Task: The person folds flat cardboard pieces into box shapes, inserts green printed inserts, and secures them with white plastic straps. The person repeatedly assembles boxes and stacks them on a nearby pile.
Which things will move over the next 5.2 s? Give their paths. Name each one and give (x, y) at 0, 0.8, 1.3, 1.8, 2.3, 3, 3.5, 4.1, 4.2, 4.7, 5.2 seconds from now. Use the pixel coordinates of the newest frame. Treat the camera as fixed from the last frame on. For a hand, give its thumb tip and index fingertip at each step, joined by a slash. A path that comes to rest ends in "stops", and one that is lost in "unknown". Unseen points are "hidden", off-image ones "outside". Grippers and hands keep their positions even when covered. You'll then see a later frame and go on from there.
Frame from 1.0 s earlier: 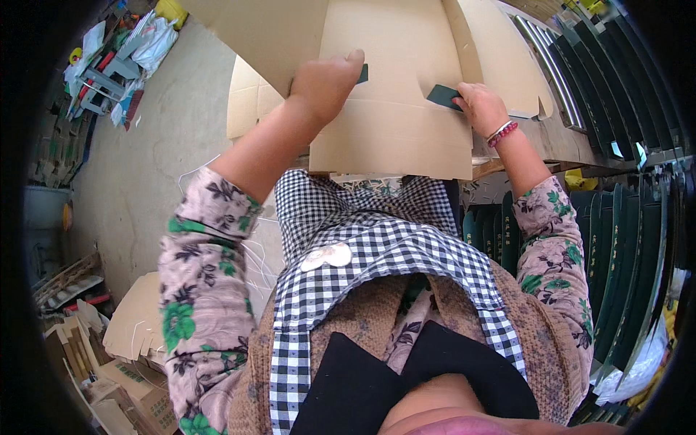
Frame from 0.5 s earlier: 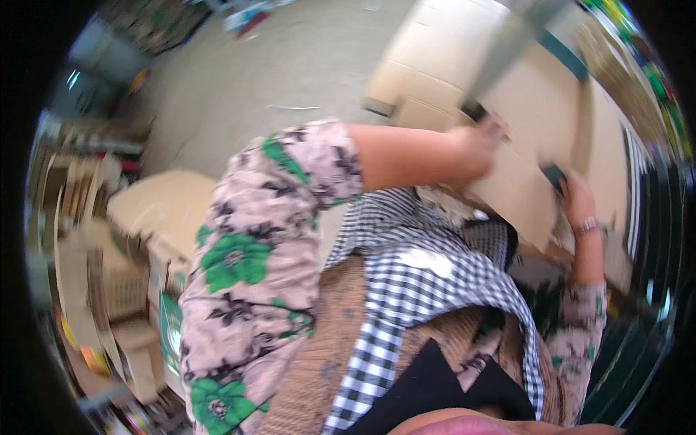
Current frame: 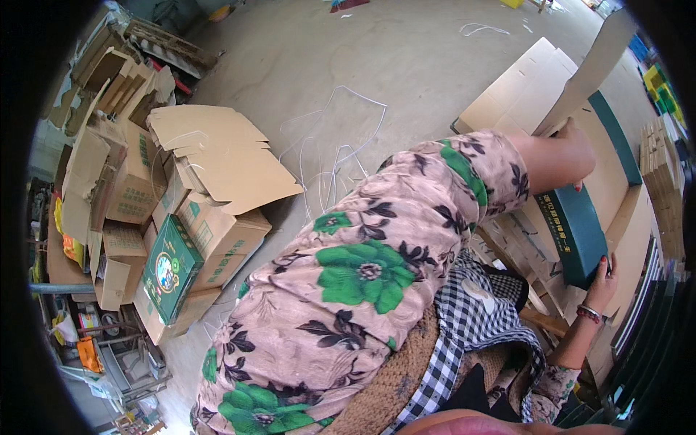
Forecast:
green printed cardboard box: (593, 174) (580, 193) (583, 207) (623, 217) (598, 215) (381, 109) (324, 76) (345, 106) stops
green printed cardboard box: (527, 92) (527, 92) (527, 92) (527, 92) (527, 92) (527, 92) (527, 92) (527, 92) (527, 92) (622, 226) (626, 225)
left hand: (572, 194)/(574, 166) (522, 204)/(527, 197) (510, 198)/(516, 193) outside/(531, 2) (517, 161)/(525, 116) (331, 179)/(329, 166) (283, 139)/(273, 147) (456, 106)/(454, 86) (529, 136)/(521, 99) (522, 126)/(512, 105) (514, 93)/(506, 97)
right hand: (604, 260)/(612, 253) (556, 277)/(558, 268) (533, 279)/(535, 273) (584, 291)/(588, 277) (594, 288)/(596, 271) (549, 217)/(542, 203) (568, 253)/(560, 237) (628, 318)/(639, 324) (619, 334)/(626, 349) (630, 342)/(628, 357) (633, 361)/(632, 363)

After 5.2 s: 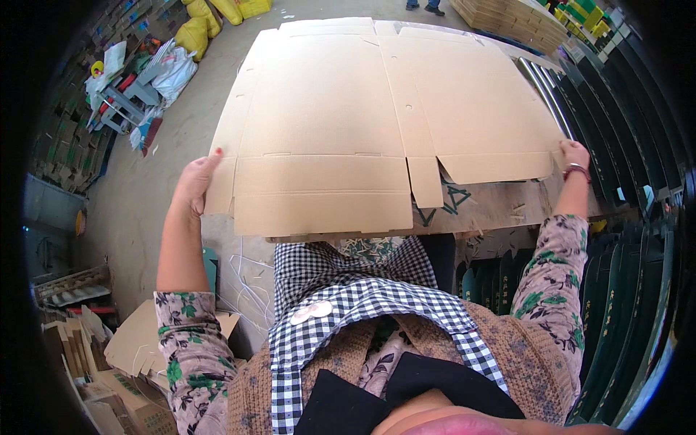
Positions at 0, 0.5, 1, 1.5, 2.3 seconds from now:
green printed cardboard box: (375, 114) (349, 123) (349, 141) (350, 143) (360, 135)
left hand: (220, 159)/(224, 163) (265, 178)/(263, 162) (270, 190)/(287, 164) (287, 215)/(299, 182) (270, 158)/(258, 154)
right hand: (556, 137)/(559, 138) (494, 134)/(477, 120) (446, 135)/(446, 130) (447, 155)/(434, 151) (402, 148)/(413, 150)

